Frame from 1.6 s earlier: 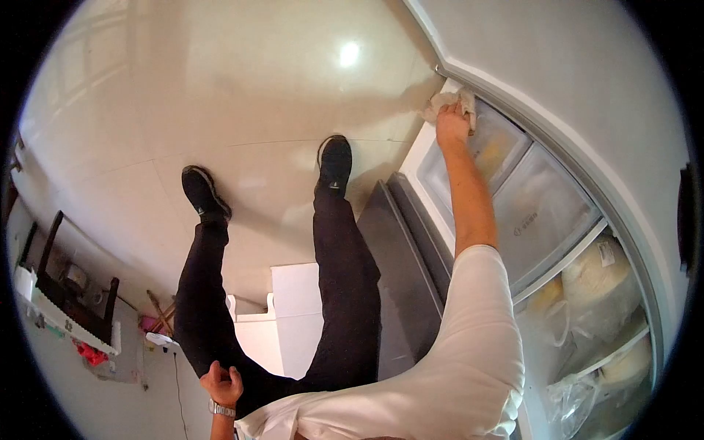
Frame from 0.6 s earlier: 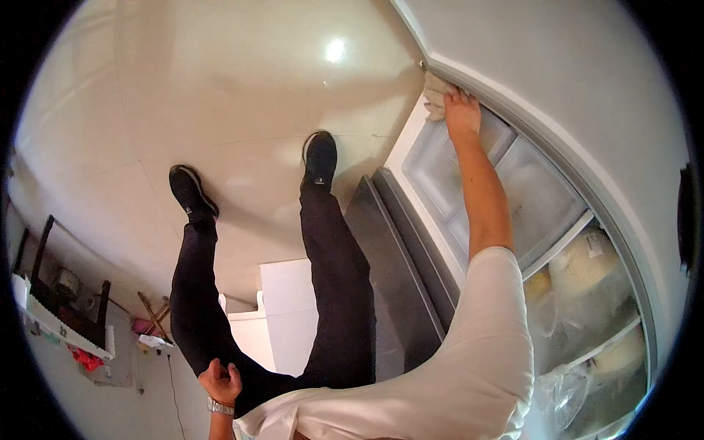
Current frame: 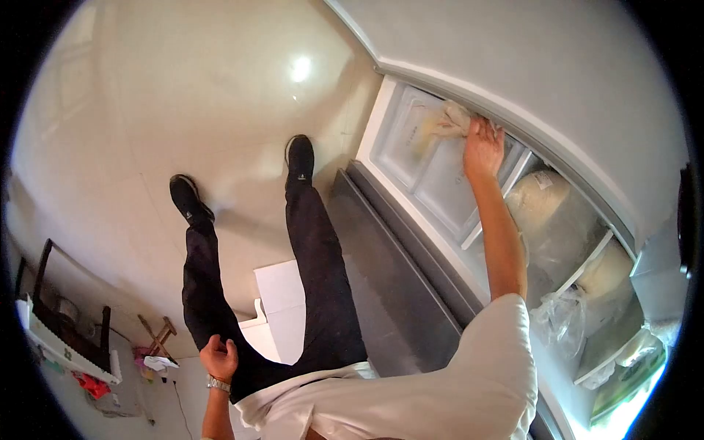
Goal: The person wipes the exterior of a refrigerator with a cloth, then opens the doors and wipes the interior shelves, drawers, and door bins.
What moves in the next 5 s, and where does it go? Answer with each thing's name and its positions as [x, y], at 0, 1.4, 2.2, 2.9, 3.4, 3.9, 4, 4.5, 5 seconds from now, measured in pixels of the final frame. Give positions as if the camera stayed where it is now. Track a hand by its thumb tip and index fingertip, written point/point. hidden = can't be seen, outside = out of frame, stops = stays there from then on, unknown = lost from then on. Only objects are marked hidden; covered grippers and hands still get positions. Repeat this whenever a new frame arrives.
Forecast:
beige cleaning cloth: [453, 121] [411, 91] [313, 3] [331, 30] [336, 36] [363, 61] [345, 41] outside outside
right hand: [476, 132]/[477, 117] [420, 95]/[425, 89] [314, 3]/outside [337, 27]/[340, 29] [341, 44]/[344, 46] [372, 60]/[368, 56] [356, 41]/[352, 34] outside outside

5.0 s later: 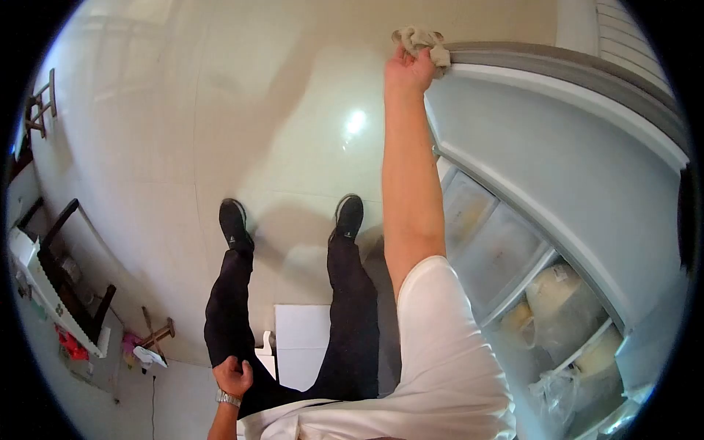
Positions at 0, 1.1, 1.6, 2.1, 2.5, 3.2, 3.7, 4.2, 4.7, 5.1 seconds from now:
beige cleaning cloth: [422, 46] [637, 81] hidden hidden hidden [632, 374] [543, 242] hidden hidden hidden
left hand: [244, 359]/[237, 368] [244, 361]/[237, 366] [241, 361]/[235, 365] [235, 348]/[231, 350] [218, 362]/[217, 363] [244, 359]/[240, 364] [244, 365]/[242, 368] [192, 381]/[194, 379] [169, 401]/[168, 399] outside
right hand: [430, 46]/[428, 40] [648, 93]/[642, 79] unknown

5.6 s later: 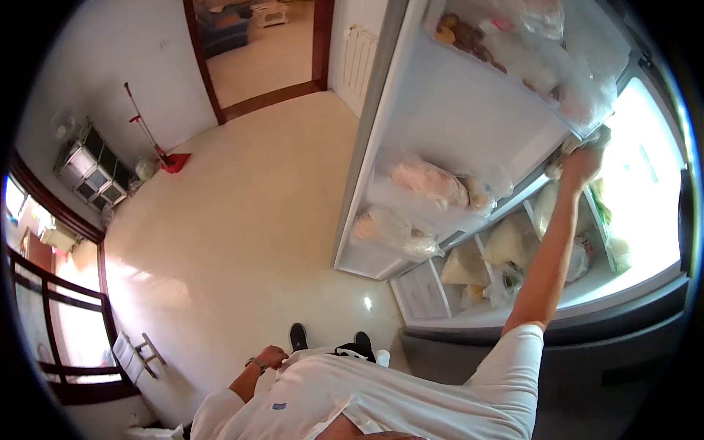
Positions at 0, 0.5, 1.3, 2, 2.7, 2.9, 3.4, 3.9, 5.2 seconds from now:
beige cleaning cloth: [577, 146] [620, 111] hidden hidden outside outside outside outside [389, 18]
left hand: [287, 354]/[284, 358] [270, 340]/[265, 343] [273, 331]/[271, 338] [263, 336]/[261, 342] [266, 325]/[265, 331] [264, 325]/[263, 330] [267, 322]/[267, 326] [256, 331]/[256, 337] [251, 330]/[251, 336]
right hand: [581, 129]/[587, 127] [619, 109]/[620, 106] unknown

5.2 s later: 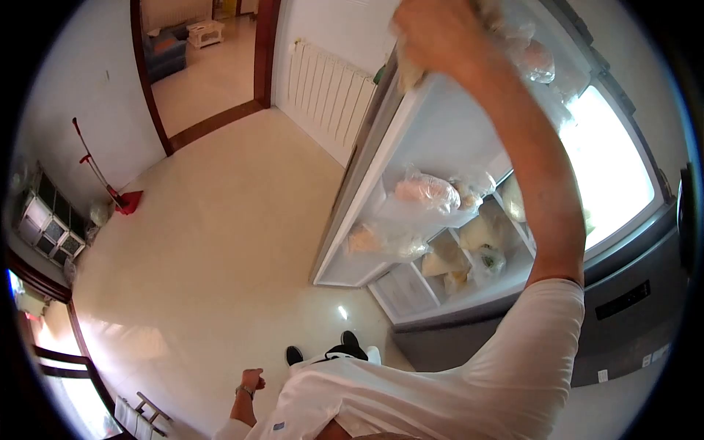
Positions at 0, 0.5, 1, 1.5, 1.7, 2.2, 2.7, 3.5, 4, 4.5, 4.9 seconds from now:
beige cleaning cloth: [424, 55] [368, 167] [397, 145] [342, 214] [316, 250] [352, 306] [398, 305] [481, 226] [521, 176] [601, 121] [623, 170]
left hand: [262, 366]/[263, 371] [266, 367]/[266, 372] [266, 374]/[267, 378] [255, 375]/[257, 379] [262, 322]/[263, 328] [339, 282]/[347, 273] [389, 281]/[387, 280] [339, 298]/[322, 293] [292, 301]/[285, 302] [294, 310]/[291, 315] [307, 303]/[303, 307]
right hand: [414, 39]/[413, 34] [358, 189]/[356, 181] [359, 158]/[358, 153] [338, 233]/[328, 225] [334, 253]/[326, 235] [363, 288]/[350, 283] [418, 304]/[401, 297] [566, 141]/[568, 137] [519, 176]/[531, 169] [607, 97]/[614, 91] [640, 139]/[643, 141]

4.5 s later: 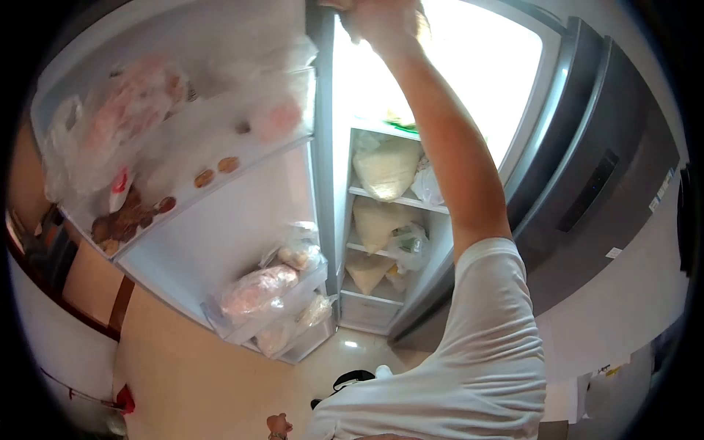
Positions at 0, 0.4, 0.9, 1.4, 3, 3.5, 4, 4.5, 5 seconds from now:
beige cleaning cloth: [380, 20] [467, 51] [520, 129] [452, 244] [343, 236] [350, 200] [349, 233] [350, 244] [350, 241]
left hand: [283, 412]/[284, 417] [286, 401]/[286, 406] [284, 398]/[284, 403] [282, 420]/[281, 425] [282, 423]/[284, 428] [287, 431]/[287, 436] [285, 424]/[285, 428] [290, 431]/[290, 435] [289, 418]/[290, 423]
right hand: outside outside [529, 89]/[530, 78] [461, 238]/[463, 229] [342, 234]/[346, 225] [353, 205]/[354, 189] [343, 231]/[346, 227] [343, 243]/[348, 242] [344, 244]/[349, 239]

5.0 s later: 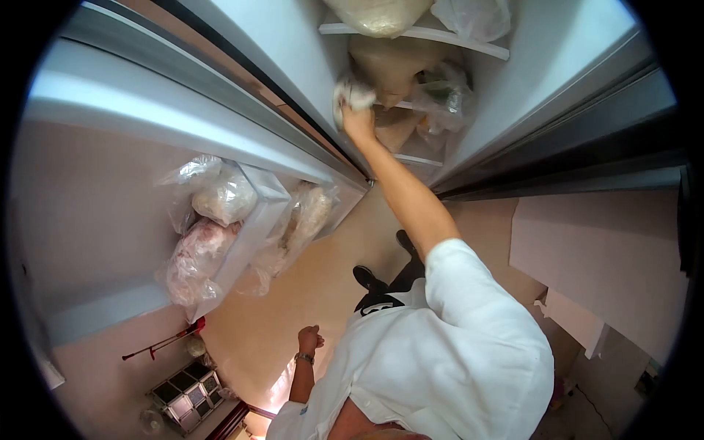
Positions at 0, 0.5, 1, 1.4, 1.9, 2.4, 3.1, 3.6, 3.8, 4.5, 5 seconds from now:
beige cleaning cloth: [353, 98] [358, 94] [359, 193] [415, 231] [421, 214] [373, 163] [435, 174] [418, 147] [418, 146] [355, 170] [365, 163]
left hand: [316, 323]/[318, 329] [326, 319]/[328, 326] [367, 351]/[370, 355] [389, 358]/[392, 362] [434, 367]/[435, 368] [445, 327]/[449, 334] [458, 325]/[462, 327] stops
right hand: [344, 104]/[351, 94] [353, 94]/[354, 89] [359, 169]/[364, 171] [412, 231]/[413, 224] [421, 208]/[418, 200] [372, 151]/[367, 142] [415, 168]/[413, 163] [411, 151]/[411, 132] [417, 152]/[415, 138] [357, 170]/[353, 162] [363, 163]/[363, 163]

